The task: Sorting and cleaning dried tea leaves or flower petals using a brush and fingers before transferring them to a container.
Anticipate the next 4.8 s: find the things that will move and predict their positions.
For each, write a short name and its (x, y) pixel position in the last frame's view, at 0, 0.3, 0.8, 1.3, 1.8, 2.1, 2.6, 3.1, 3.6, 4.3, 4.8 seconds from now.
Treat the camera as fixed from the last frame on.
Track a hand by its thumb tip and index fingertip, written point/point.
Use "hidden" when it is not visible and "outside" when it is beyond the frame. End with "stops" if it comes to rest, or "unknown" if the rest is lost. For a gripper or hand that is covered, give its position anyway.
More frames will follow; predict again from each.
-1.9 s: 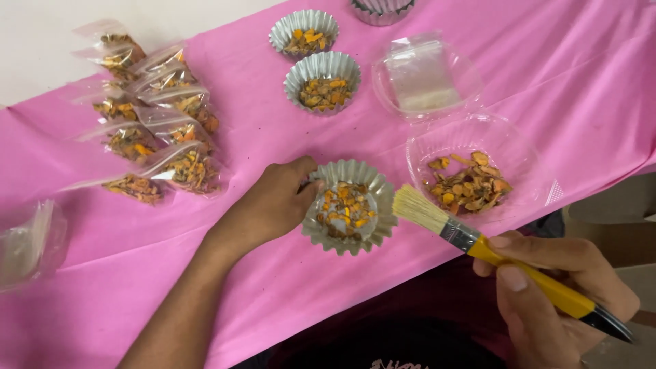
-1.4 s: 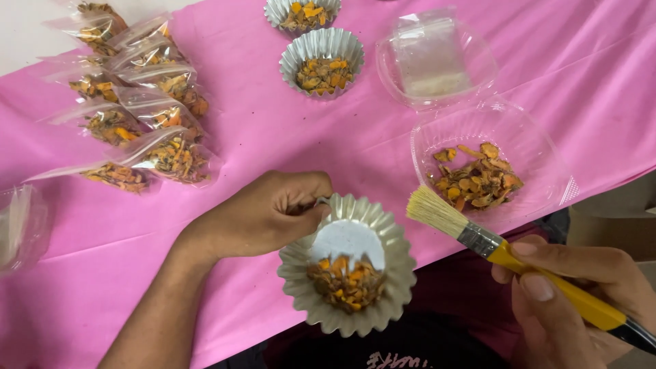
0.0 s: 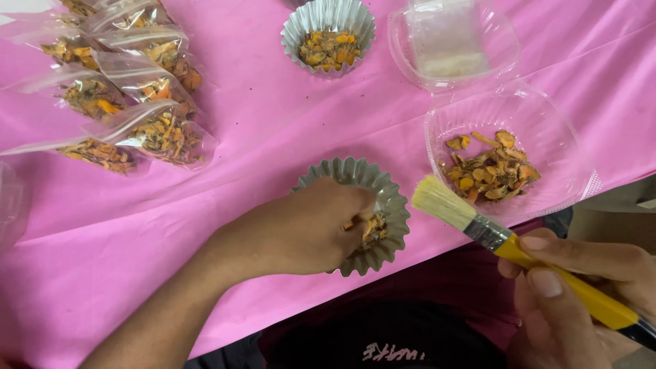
yellow-handled paintbrush: (525, 254) (484, 263) (468, 262) (488, 246) (423, 186) (408, 174) (401, 180) (407, 201) (439, 258) (501, 265) (542, 270)
dried orange piece: hidden (366, 212) (360, 199) (361, 195) (381, 215) (369, 192) (363, 178) (361, 202) (354, 177) (457, 142) hidden
left hand: (349, 225)/(343, 242) (358, 208)/(351, 221) (345, 204)/(340, 207) (348, 205)/(342, 208) (366, 220)/(378, 224) (363, 182)/(369, 197) (350, 187)/(363, 193) (357, 209)/(348, 207) (348, 198)/(341, 202) (427, 159)/(435, 174) (345, 232)/(341, 237)
right hand: (543, 266)/(540, 245) (496, 272)/(494, 246) (475, 282)/(468, 247) (494, 280)/(480, 244) (384, 219)/(397, 199) (372, 200)/(377, 192) (371, 199)/(372, 191) (421, 225)/(405, 192) (486, 287)/(456, 249) unknown

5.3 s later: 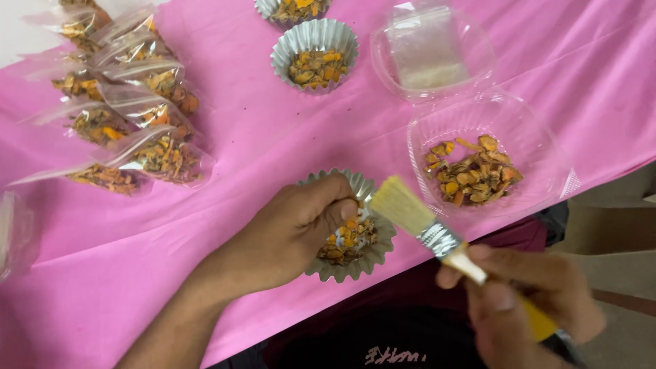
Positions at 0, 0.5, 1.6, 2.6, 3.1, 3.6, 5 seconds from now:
yellow-handled paintbrush: (466, 264) (444, 274) (477, 225) (582, 197) (607, 203) (560, 246) hidden
left hand: (354, 206)/(343, 228) (351, 187)/(342, 212) (309, 231)/(349, 215) (378, 188)/(401, 196) (387, 184)/(437, 184) (305, 255)/(315, 253) (400, 162)/(443, 164)
right hand: (481, 288)/(464, 250) (462, 283)/(440, 256) (517, 202)/(462, 221) outside/(615, 211) (629, 246)/(616, 293) (572, 240)/(575, 257) unknown

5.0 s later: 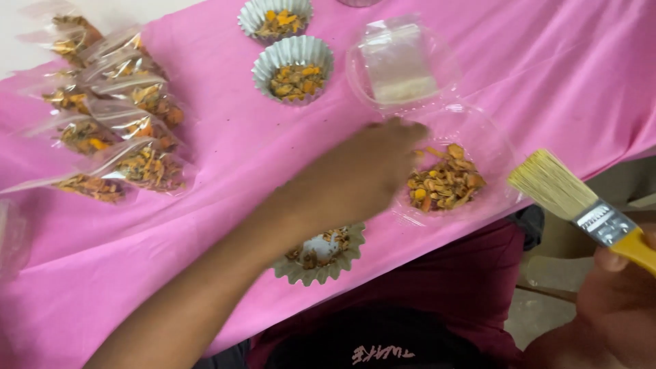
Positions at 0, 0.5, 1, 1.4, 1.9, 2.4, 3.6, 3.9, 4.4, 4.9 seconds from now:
yellow-handled paintbrush: hidden (549, 238) (530, 248) (536, 234) (577, 138) (553, 144) (547, 142) (583, 150) (632, 264) hidden
fluted metal tart tin: (314, 232) (314, 232) (313, 211) (307, 202) (396, 196) (454, 107) (321, 155) (354, 195) (590, 360) hidden
small heap of dried orange pieces: (318, 248) (318, 248) (311, 237) (315, 224) (392, 221) (443, 175) stops
left hand: (377, 168)/(417, 170) (290, 191)/(266, 205) (267, 190)/(262, 211) (265, 185)/(256, 207) (345, 169)/(330, 186) (408, 126)/(406, 131) (281, 146)/(257, 171) (311, 165)/(288, 193) (499, 338)/(455, 273) (355, 243)/(355, 252)

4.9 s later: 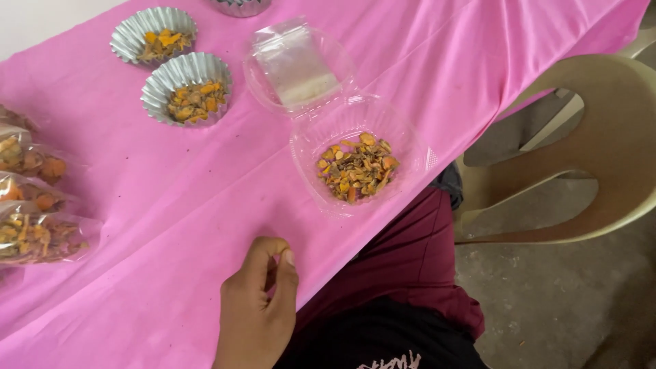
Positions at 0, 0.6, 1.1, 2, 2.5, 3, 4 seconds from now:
fluted metal tart tin: hidden hidden (450, 37) (367, 44) outside outside outside
left hand: (289, 260)/(291, 268) (349, 233)/(323, 196) (303, 259)/(308, 242) (319, 253)/(320, 227) (318, 256)/(315, 223) (321, 247)/(328, 224) (240, 140)/(244, 134)
right hand: outside (563, 52)/(566, 42) (463, 8)/(484, 10) (398, 3)/outside outside outside (272, 12)/(264, 9)

